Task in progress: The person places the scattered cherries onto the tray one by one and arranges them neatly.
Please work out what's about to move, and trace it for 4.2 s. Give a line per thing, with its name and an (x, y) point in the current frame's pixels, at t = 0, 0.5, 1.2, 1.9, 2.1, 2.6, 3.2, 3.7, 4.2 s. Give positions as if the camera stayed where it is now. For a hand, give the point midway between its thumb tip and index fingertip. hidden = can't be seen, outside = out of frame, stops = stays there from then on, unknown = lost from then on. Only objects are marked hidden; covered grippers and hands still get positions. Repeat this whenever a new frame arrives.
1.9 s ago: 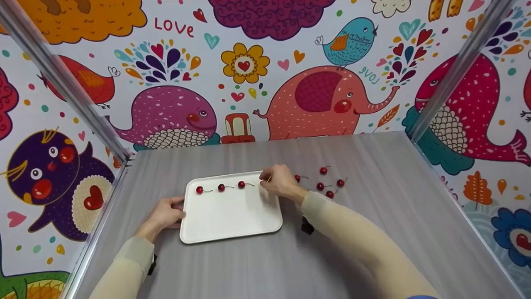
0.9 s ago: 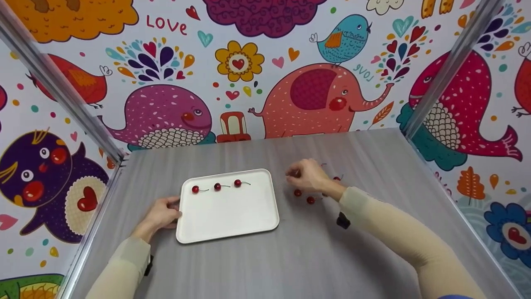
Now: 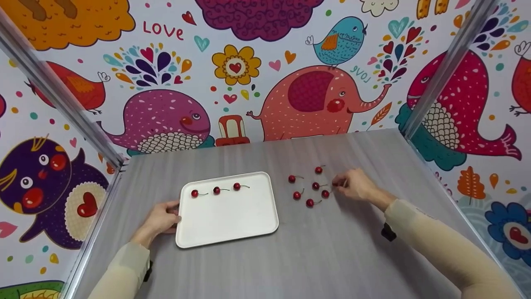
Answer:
red cherry with stem: (325, 194) (325, 194) (323, 191) (316, 186) (306, 185) (289, 182) (273, 179) (263, 182) (255, 184)
right hand: (335, 190) (334, 194) (334, 196) (324, 193) (318, 191) (301, 189) (283, 184) (272, 186) (262, 186)

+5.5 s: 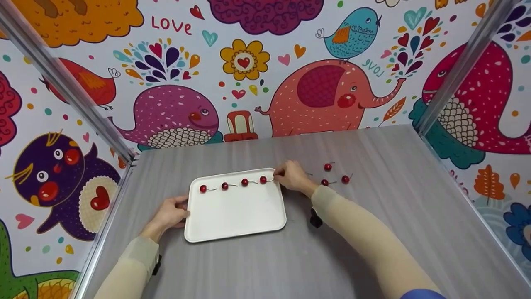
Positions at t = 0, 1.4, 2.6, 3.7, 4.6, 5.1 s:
red cherry with stem: (345, 179) (345, 179) (345, 179) (343, 175) (327, 176) (310, 176)
right hand: (273, 181) (342, 169) (350, 178) (355, 176) (340, 175) (322, 176)

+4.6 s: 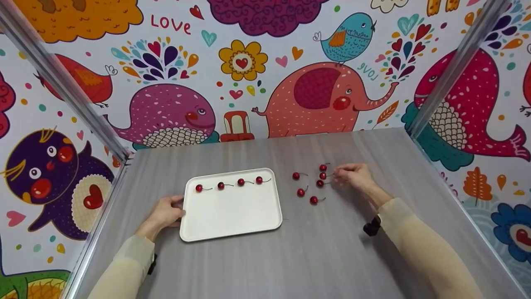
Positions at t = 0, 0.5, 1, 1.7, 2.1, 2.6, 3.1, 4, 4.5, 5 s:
red cherry with stem: (323, 176) (305, 176) (287, 177) (258, 179) (236, 183) (215, 193) (201, 200) stops
right hand: (335, 175) (317, 176) (299, 176) (270, 178) (247, 181) (225, 192) (211, 200) (209, 201) (212, 198) (215, 198)

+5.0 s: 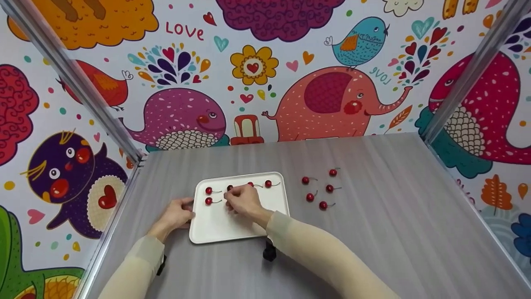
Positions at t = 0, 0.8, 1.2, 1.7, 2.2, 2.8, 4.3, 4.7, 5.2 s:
red cherry with stem: (323, 205) (323, 205) (323, 205) (323, 205) (323, 205) (323, 205) (322, 207) (320, 206) (313, 201)
right hand: (225, 201) (247, 204) (263, 205) (291, 202) (317, 202) (333, 209) (331, 208) (329, 208) (322, 204)

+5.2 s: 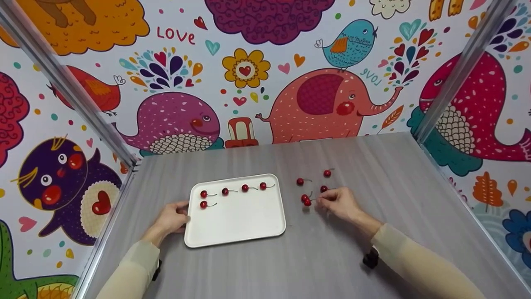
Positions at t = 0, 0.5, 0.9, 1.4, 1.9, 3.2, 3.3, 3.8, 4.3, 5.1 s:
red cherry with stem: (307, 202) (296, 197) (282, 194) (264, 193) (248, 194) (225, 202) stops
right hand: (317, 205) (306, 200) (292, 198) (274, 197) (258, 198) (235, 206) (234, 206) (236, 205) (242, 203) (267, 197)

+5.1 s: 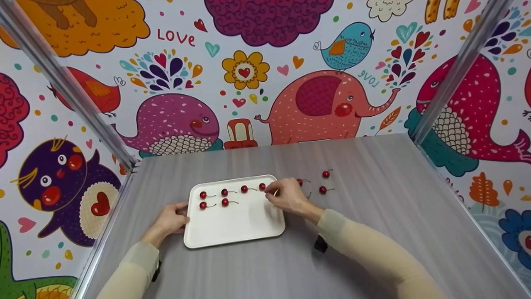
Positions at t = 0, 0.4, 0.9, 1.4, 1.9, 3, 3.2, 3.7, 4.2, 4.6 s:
red cherry with stem: (323, 190) (323, 190) (323, 190) (323, 190) (323, 190) (323, 186) (322, 184) (319, 181) (314, 181) (306, 182)
right hand: (266, 197) (284, 195) (307, 201) (334, 200) (336, 194) (334, 193) (334, 191) (331, 189) (327, 188) (319, 188)

